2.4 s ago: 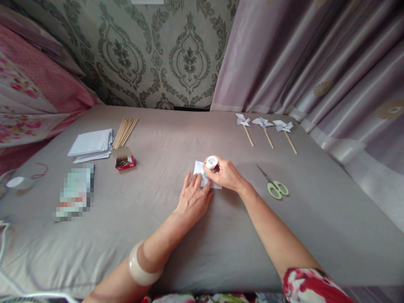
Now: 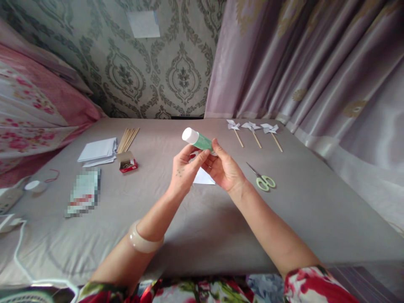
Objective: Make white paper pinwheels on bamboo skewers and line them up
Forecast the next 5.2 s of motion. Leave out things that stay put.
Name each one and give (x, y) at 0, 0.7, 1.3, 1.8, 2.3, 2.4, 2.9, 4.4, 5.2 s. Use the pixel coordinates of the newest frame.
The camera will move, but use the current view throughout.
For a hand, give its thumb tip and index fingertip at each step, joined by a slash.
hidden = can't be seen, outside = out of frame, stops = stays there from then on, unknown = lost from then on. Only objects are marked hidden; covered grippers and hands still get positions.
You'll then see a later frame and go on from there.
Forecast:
green and white glue stick: (200, 141) (131, 149) (143, 158) stops
white paper square for a pinwheel: (203, 175) (203, 175) (203, 175) (204, 175) (203, 173) (203, 172) (199, 176) (193, 175) (193, 175)
left hand: (211, 153)/(209, 145) (141, 155)/(137, 153) (148, 164)/(145, 161) (150, 163)/(146, 163) (153, 168)/(146, 168) (159, 169)/(155, 171) (190, 168)/(189, 178) (188, 183)/(190, 186) (190, 183)/(193, 185)
right hand: (212, 139)/(199, 149) (222, 166)/(225, 166) (216, 174)/(216, 176) (210, 185)/(208, 183) (212, 182)/(210, 184) (213, 182)/(210, 183) (213, 181)/(208, 183) (197, 183)/(196, 187) (197, 180)/(199, 178)

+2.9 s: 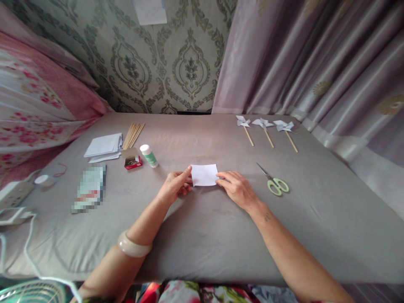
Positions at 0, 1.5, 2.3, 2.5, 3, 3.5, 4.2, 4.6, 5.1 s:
left hand: (196, 167)/(195, 178) (193, 183)/(196, 186) (196, 184)/(198, 185) (197, 184)/(200, 181) stops
right hand: (220, 182)/(214, 184) (202, 184)/(201, 187) (202, 180)/(205, 178) (202, 180)/(205, 176) stops

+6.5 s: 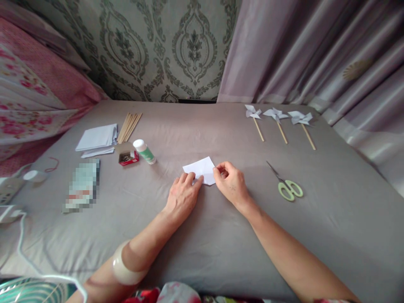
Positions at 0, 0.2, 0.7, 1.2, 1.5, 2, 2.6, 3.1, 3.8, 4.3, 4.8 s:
left hand: (197, 186)/(203, 178) (197, 186)/(202, 180) (197, 187)/(199, 185) (201, 187)/(201, 187) (205, 188)/(207, 186) (192, 181)/(198, 179) (190, 179)/(197, 177) (193, 183)/(197, 181) stops
right hand: (215, 170)/(215, 171) (216, 174)/(211, 173) (209, 178)/(200, 176) (226, 167)/(219, 163) (226, 167)/(222, 164) (223, 175)/(210, 165) (211, 178)/(207, 179) (203, 188)/(203, 191) (204, 181)/(201, 183) (204, 178)/(203, 174) (204, 177)/(204, 174)

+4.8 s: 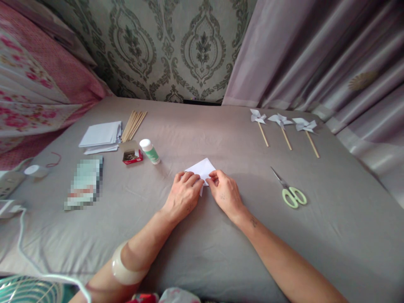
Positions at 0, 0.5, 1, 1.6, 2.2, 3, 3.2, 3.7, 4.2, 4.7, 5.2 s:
left hand: (201, 186)/(204, 185) (200, 187)/(206, 184) (200, 187)/(206, 184) (200, 187)/(206, 185) (200, 187)/(206, 184) (199, 187)/(204, 185) (198, 188)/(205, 185) (198, 188)/(206, 185) (198, 183)/(204, 181) (189, 180)/(193, 179) (196, 183)/(193, 187)
right hand: (208, 180)/(208, 176) (208, 179)/(208, 177) (208, 178)/(207, 177) (208, 179)/(205, 180) (208, 179)/(204, 182) (208, 183)/(203, 183) (215, 179)/(207, 175) (209, 181)/(202, 177) (216, 178)/(207, 173) (211, 182)/(204, 179) (230, 174)/(220, 170)

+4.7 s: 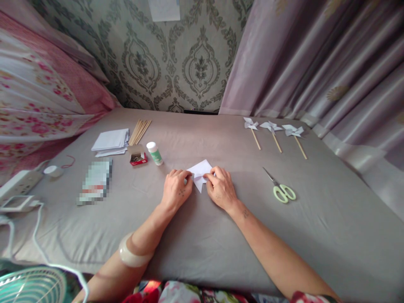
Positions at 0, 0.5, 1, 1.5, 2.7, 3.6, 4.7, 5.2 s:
left hand: (189, 178)/(193, 177) (195, 181)/(193, 185) (188, 168)/(187, 170) (187, 167)/(186, 168) (198, 185)/(202, 183) stops
right hand: (209, 180)/(203, 178) (225, 172)/(217, 169) (225, 175)/(217, 164) (207, 185)/(202, 185) (206, 185)/(204, 187) (207, 181)/(204, 181) stops

